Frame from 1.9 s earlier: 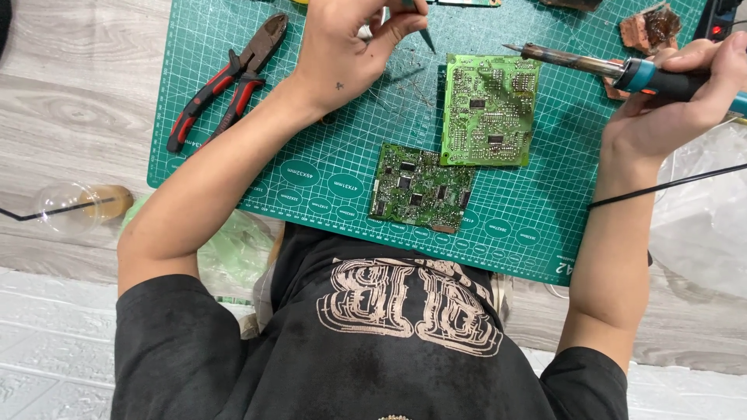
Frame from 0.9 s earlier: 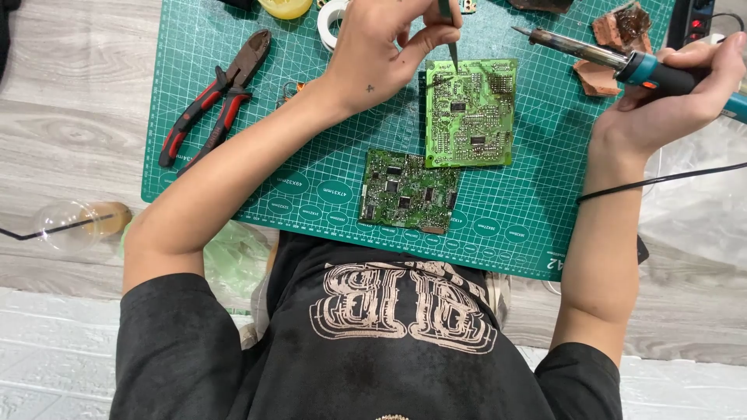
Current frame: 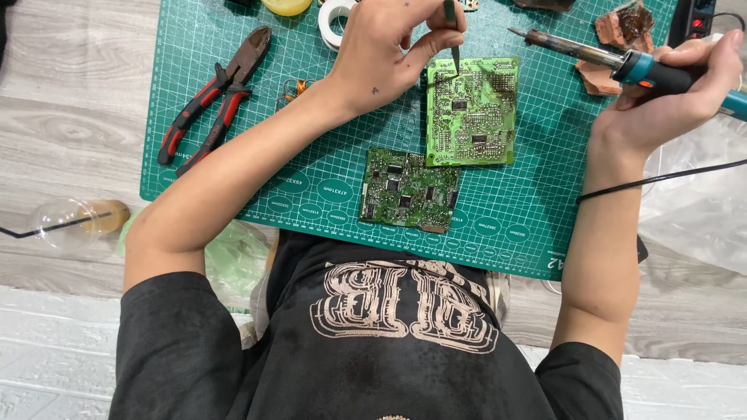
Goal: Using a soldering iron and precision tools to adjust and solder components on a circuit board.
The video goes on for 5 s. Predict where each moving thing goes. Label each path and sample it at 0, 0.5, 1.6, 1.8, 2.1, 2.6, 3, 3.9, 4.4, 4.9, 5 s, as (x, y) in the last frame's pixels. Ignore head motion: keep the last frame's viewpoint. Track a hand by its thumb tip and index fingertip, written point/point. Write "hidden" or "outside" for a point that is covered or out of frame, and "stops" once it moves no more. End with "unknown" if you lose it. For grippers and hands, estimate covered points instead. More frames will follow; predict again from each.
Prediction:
teal and black soldering iron: (635, 68) (636, 68) (591, 77) (587, 77) (584, 78) (584, 76) (585, 76) stops
right hand: (733, 57)/(682, 66) (740, 56)/(682, 67) (682, 36)/(636, 64) (679, 37)/(638, 58) (675, 37)/(646, 49) (674, 37)/(646, 47) (673, 37)/(645, 49) (674, 37)/(645, 49) (675, 36)/(639, 53) (678, 35)/(641, 53) (680, 34)/(645, 52)

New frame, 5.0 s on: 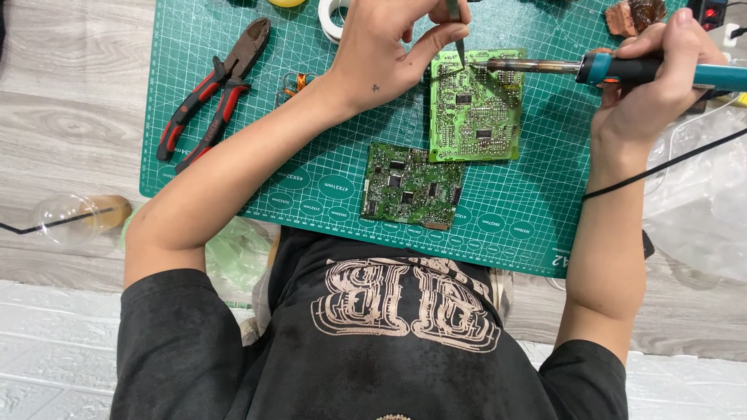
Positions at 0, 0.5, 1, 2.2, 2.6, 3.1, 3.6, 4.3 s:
dark precision tweezers: (456, 24) (451, 27) (431, 23) (442, 44) stops
left hand: (465, 27)/(463, 22) (463, 30)/(463, 24) (440, 27)/(440, 15) (454, 57)/(457, 42) (457, 61)/(458, 49) stops

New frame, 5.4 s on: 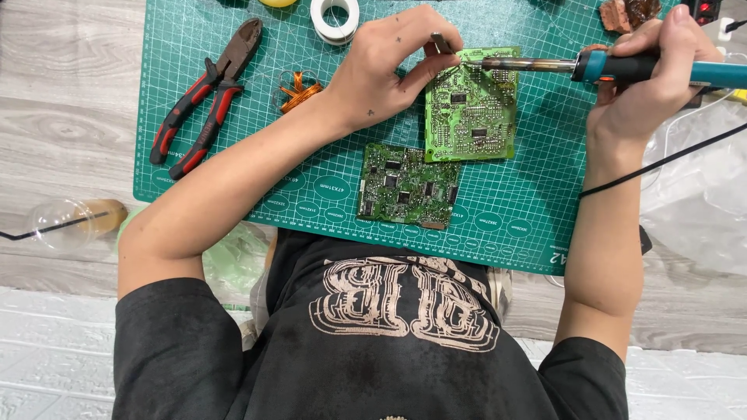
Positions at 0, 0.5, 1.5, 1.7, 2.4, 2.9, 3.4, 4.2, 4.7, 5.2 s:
dark precision tweezers: (445, 47) (444, 46) (444, 55) (444, 51) (440, 32) stops
left hand: (458, 58)/(458, 49) (457, 59)/(458, 50) (459, 62)/(457, 58) (457, 59)/(455, 54) (454, 47)/(455, 29) (455, 47)/(457, 28) (456, 47)/(456, 29) (455, 50)/(458, 35) (454, 47)/(457, 33) (455, 43)/(459, 25)

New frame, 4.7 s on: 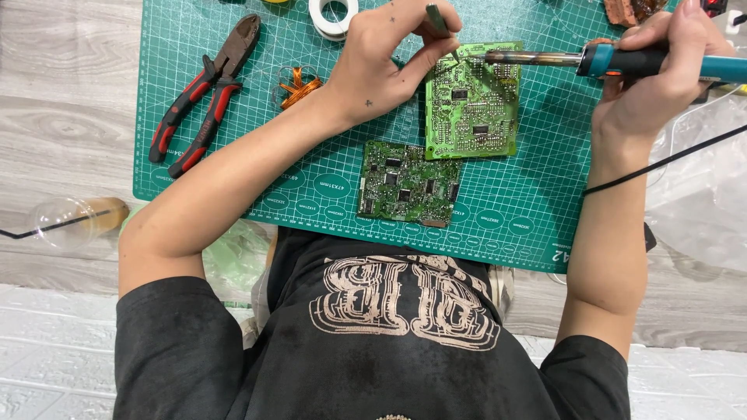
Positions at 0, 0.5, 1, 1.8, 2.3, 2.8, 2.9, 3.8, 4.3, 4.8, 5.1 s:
dark precision tweezers: (441, 27) (444, 25) (449, 24) (450, 24) (449, 24) (449, 24) (449, 25) (451, 26) (448, 53) stops
left hand: (456, 42)/(459, 28) (457, 38)/(461, 19) (457, 29)/(456, 12) (455, 23)/(451, 13) (455, 23)/(450, 15) (455, 21)/(450, 17) (453, 21)/(450, 16) (457, 31)/(452, 19) (461, 62)/(470, 46) stops

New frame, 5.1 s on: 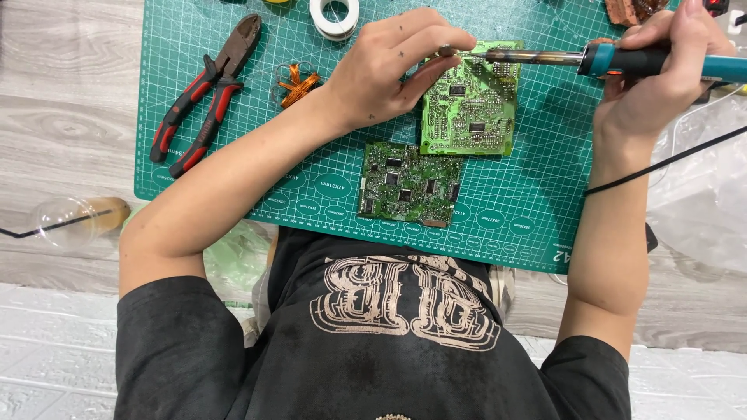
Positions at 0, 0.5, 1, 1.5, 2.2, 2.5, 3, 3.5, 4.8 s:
teal and black soldering iron: (599, 60) (601, 57) (600, 58) (599, 56) (604, 55) (606, 54) (604, 56) (604, 57) (613, 53)
dark precision tweezers: (448, 51) (438, 39) (430, 17) (427, 16) (434, 19) (436, 15) (445, 15) (448, 16) (441, 14)
left hand: (462, 60)/(471, 47) (452, 45)/(459, 33) (444, 29)/outside (439, 18)/outside (424, 2)/outside outside outside/(445, 6) outside/(446, 2) (453, 38)/outside
right hand: (701, 17)/(647, 39) (703, 15)/(651, 35) (705, 16)/(655, 35) (706, 15)/(657, 36) (711, 15)/(664, 34) (712, 14)/(666, 32) (709, 16)/(670, 32) (707, 16)/(666, 32) (722, 15)/(673, 40)

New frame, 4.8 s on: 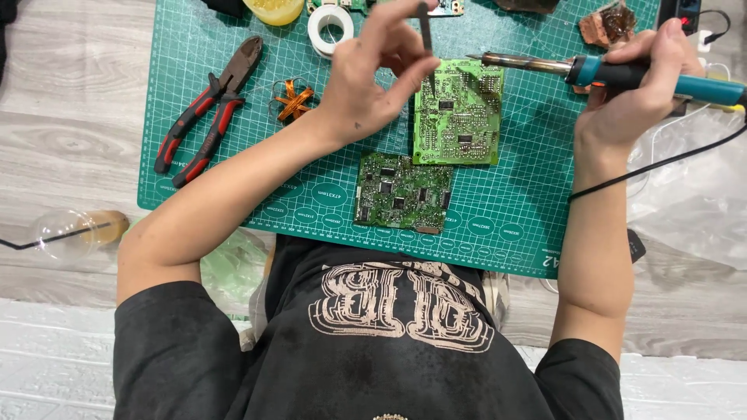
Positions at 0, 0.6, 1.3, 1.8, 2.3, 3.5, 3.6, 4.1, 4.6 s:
teal and black soldering iron: (586, 71) (587, 69) (589, 71) (602, 59) (549, 41) (543, 24) (541, 26) (553, 28) (553, 28)
dark precision tweezers: (427, 37) (430, 51) (431, 57) (415, 38) (392, 25) outside outside outside (418, 7)
left hand: (439, 58)/outside (439, 70)/(438, 24) (438, 75)/(438, 29) (428, 50)/(417, 7) (408, 29)/outside outside outside outside (425, 13)/outside
right hand: (678, 37)/(637, 59) (685, 35)/(636, 59) (687, 38)/(636, 60) (705, 41)/(649, 56) (508, 67)/(532, 56) (549, 55)/(522, 43) (549, 56)/(522, 42) (571, 51)/(548, 49) (593, 56)/(561, 65)

